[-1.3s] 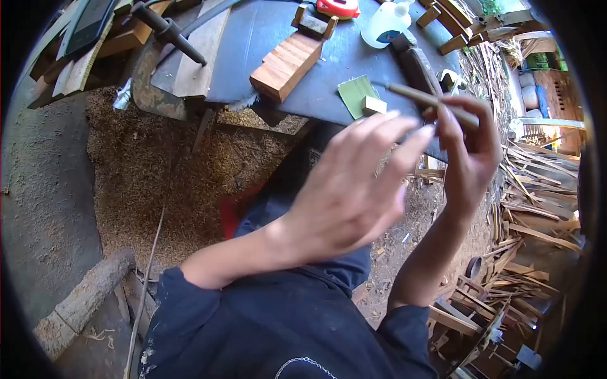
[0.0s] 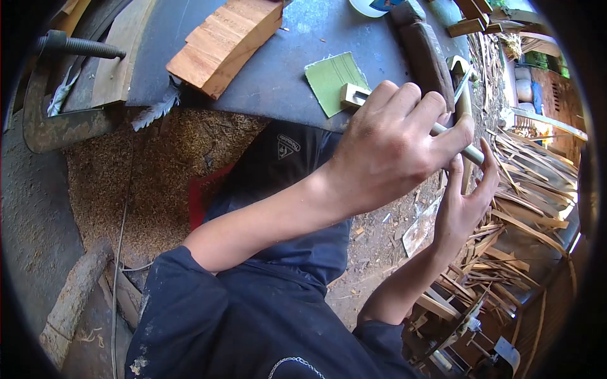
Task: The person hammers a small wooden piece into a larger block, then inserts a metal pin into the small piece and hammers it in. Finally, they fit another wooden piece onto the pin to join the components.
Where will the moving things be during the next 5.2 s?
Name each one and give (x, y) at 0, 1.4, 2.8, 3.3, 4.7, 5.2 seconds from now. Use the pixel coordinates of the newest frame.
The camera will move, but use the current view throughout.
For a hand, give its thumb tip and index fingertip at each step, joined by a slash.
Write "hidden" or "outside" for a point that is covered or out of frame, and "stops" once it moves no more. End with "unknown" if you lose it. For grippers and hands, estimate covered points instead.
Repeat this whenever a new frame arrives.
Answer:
narrow chisel with round handle: (429, 127) (432, 118) (425, 112) (421, 110) (433, 113) (428, 107)
dark wooden mallet: (425, 55) (512, 142) (524, 216) (489, 195) (492, 201) (492, 196)
small pale slotted wooden piece: (357, 97) (357, 97) (357, 97) (357, 97) (356, 90) (343, 86)
left hand: (444, 140)/(455, 123) (448, 122)/(458, 99) (444, 114)/(450, 99) (443, 113)/(447, 100) (453, 127)/(455, 120) (450, 113)/(450, 109)
right hand: (460, 155)/(484, 141) (514, 151)/(510, 143) (531, 235)/(527, 199) (492, 218)/(489, 179) (499, 225)/(482, 190) (484, 221)/(486, 189)

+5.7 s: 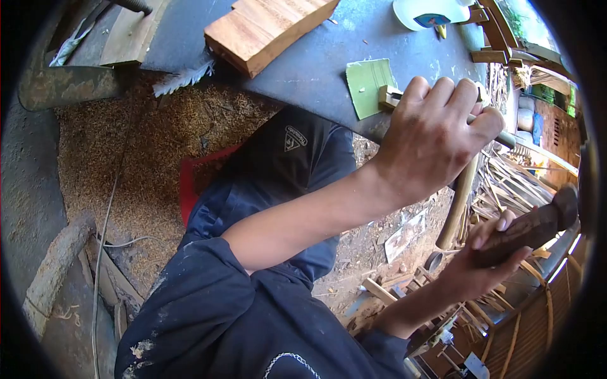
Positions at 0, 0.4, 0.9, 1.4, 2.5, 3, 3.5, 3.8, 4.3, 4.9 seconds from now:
narrow chisel with round handle: (453, 117) (454, 116) (452, 115) (447, 113) (459, 140) (452, 127) (459, 117) (456, 113) (455, 111) (449, 111)
dark wooden mallet: (526, 230) (496, 199) (499, 211) (515, 221) (486, 222) (481, 213) (524, 252) (504, 206) (497, 207) (516, 234)
left hand: (474, 121)/(473, 121) (475, 114)/(473, 120) (470, 114)/(468, 118) (468, 111)/(469, 115) (481, 158)/(489, 153) (474, 142)/(481, 134) (485, 125)/(482, 123) (486, 118)/(481, 117) (480, 118)/(479, 117) (474, 118)/(475, 116)
right hand: (532, 257)/(525, 209) (491, 234)/(488, 197) (499, 234)/(507, 196) (504, 232)/(501, 193) (489, 241)/(474, 219) (483, 235)/(468, 209) (519, 272)/(520, 245) (503, 238)/(504, 207) (483, 229)/(493, 195) (513, 262)/(517, 213)

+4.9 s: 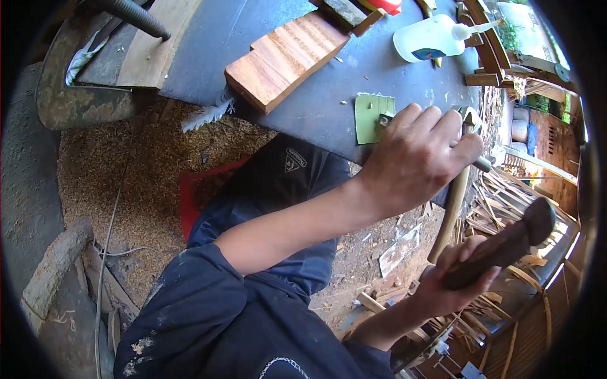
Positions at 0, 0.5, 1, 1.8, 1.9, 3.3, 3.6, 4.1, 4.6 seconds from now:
narrow chisel with round handle: (438, 142) (448, 155) (449, 141) (450, 137) (451, 138) (458, 143) (442, 63) (482, 110) (480, 160)
dark wooden mallet: (501, 248) (485, 247) (487, 243) (529, 246) (535, 260) (486, 226) (452, 210) (475, 195) (465, 187)
small pale slotted wooden piece: (385, 123) (398, 121) (418, 147) stops
left hand: (461, 148)/(462, 146) (470, 167)/(470, 164) (474, 153)/(474, 147) (474, 139)/(474, 139) (474, 139)/(472, 140) (473, 157)/(482, 158) (454, 80)/(464, 60) (492, 141)/(505, 142) (488, 173)/(496, 175)
right hand: (498, 274)/(503, 229) (481, 269)/(481, 232) (481, 267)/(485, 227) (515, 269)/(519, 228) (513, 271)/(519, 226) (483, 248)/(482, 218) (440, 231)/(456, 211) (481, 210)/(473, 186) (476, 204)/(463, 175)

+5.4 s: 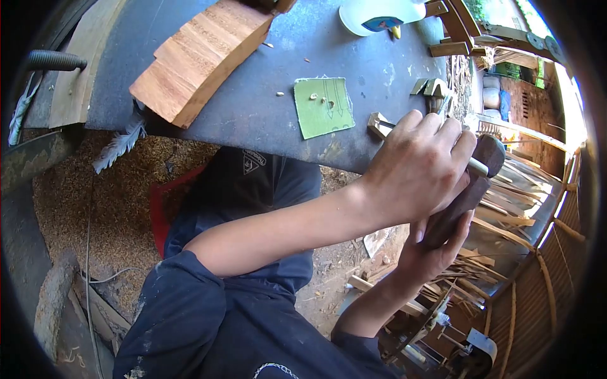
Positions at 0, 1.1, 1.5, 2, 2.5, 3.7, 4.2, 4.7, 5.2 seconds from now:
dark wooden mallet: (463, 194) (526, 270) (513, 229) (526, 256) (497, 229) (487, 229) (537, 262) (536, 244) (490, 197)
left hand: (460, 171)/(458, 150) (459, 159)/(452, 146) (458, 155)/(449, 142) (452, 154)/(443, 144) (448, 165)/(440, 152) (459, 164)/(456, 151) (462, 147)/(458, 137) (460, 141)/(453, 135) (457, 140)/(450, 138)
right hand: (474, 217)/(459, 183) (519, 294)/(530, 251) (511, 253)/(513, 226) (524, 274)/(528, 234) (491, 253)/(494, 221) (488, 255)/(480, 224) (532, 281)/(537, 252) (540, 260)/(542, 218) (491, 223)/(496, 193)

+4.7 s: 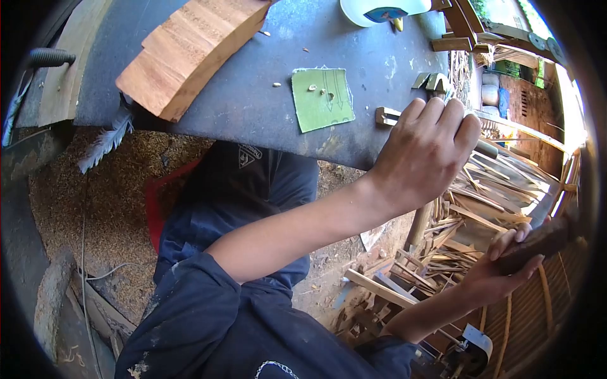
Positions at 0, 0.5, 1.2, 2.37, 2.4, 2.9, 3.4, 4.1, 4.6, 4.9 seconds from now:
narrow chisel with round handle: (442, 134) (442, 134) (437, 135) (448, 154) (448, 151) (438, 131) (439, 127) (443, 121) (438, 118) (433, 122)
dark wooden mallet: (536, 245) (492, 196) (486, 196) (434, 218) (434, 217) (441, 197) (467, 197) (485, 197) (475, 199) (471, 199)
left hand: (463, 138)/(457, 132) (461, 138)/(454, 135) (456, 148)/(451, 135) (476, 187)/(468, 164) (475, 184)/(468, 161) (467, 161)/(453, 141) (471, 156)/(452, 135) (475, 145)/(451, 123) (477, 149)/(449, 124) (467, 145)/(446, 128)
right hand: (539, 262)/(542, 219) (492, 222)/(497, 192) (484, 211)/(481, 192) (442, 205)/(448, 178) (445, 203)/(451, 176) (449, 204)/(450, 178) (473, 218)/(479, 193) (473, 226)/(483, 200) (470, 224)/(470, 200) (461, 231)/(472, 196)

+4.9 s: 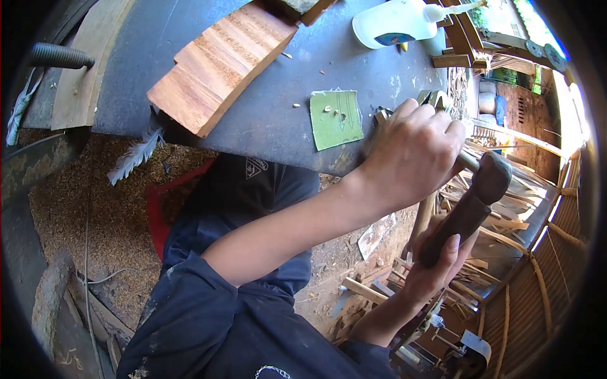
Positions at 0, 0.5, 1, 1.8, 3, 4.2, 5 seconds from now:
narrow chisel with round handle: (432, 139) (444, 150) (361, 97) (321, 88) stops
dark wooden mallet: (467, 209) (453, 204) (428, 133) stops
small pale slotted wooden piece: (382, 118) (382, 118) (392, 128) (407, 143) (351, 154) (271, 140) (275, 130)
curved reddish wooden block with prongs: (225, 64) (225, 64) (225, 64) (241, 31) (211, 112) (217, 111) (216, 118)
left hand: (463, 159)/(445, 145) (475, 198)/(460, 164) (423, 151)/(408, 127) (273, 77)/outside (223, 203)/(181, 148) (214, 199)/(251, 157) (235, 218)/(256, 154)
right hand: (458, 239)/(468, 206) (446, 221)/(458, 203) (416, 153)/(446, 135) (406, 169)/(424, 160) (366, 194)/(387, 168) (326, 108)/(340, 77) (281, 48)/(301, 32)

